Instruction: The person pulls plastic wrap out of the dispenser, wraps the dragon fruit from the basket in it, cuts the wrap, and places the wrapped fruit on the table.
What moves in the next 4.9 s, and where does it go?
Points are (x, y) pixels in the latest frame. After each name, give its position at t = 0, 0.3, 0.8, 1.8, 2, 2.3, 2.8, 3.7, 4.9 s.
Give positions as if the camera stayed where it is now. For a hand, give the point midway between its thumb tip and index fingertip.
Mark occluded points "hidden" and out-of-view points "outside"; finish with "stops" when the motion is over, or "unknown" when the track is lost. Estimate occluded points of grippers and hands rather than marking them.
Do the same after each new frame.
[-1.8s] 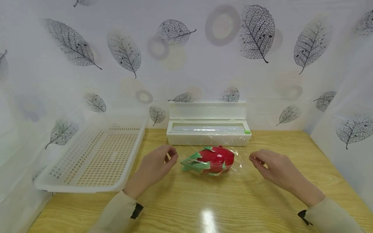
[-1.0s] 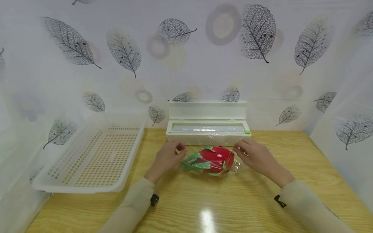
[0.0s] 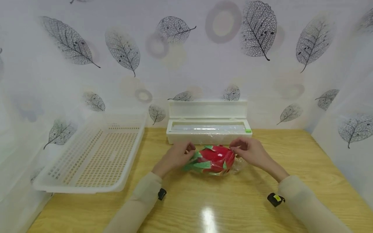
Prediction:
left hand: (194, 152) (193, 152) (193, 147) (195, 154) (194, 149) (206, 139) (229, 135) (243, 137) (242, 134)
right hand: (232, 149) (234, 146) (233, 148) (234, 151) (239, 149) (250, 142) (244, 133) stops

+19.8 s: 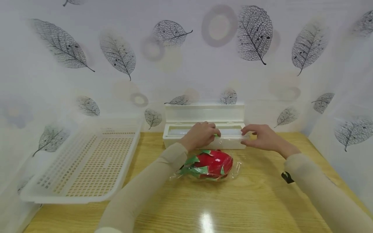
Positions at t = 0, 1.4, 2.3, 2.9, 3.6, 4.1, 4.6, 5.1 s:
right hand: (242, 138) (232, 142) stops

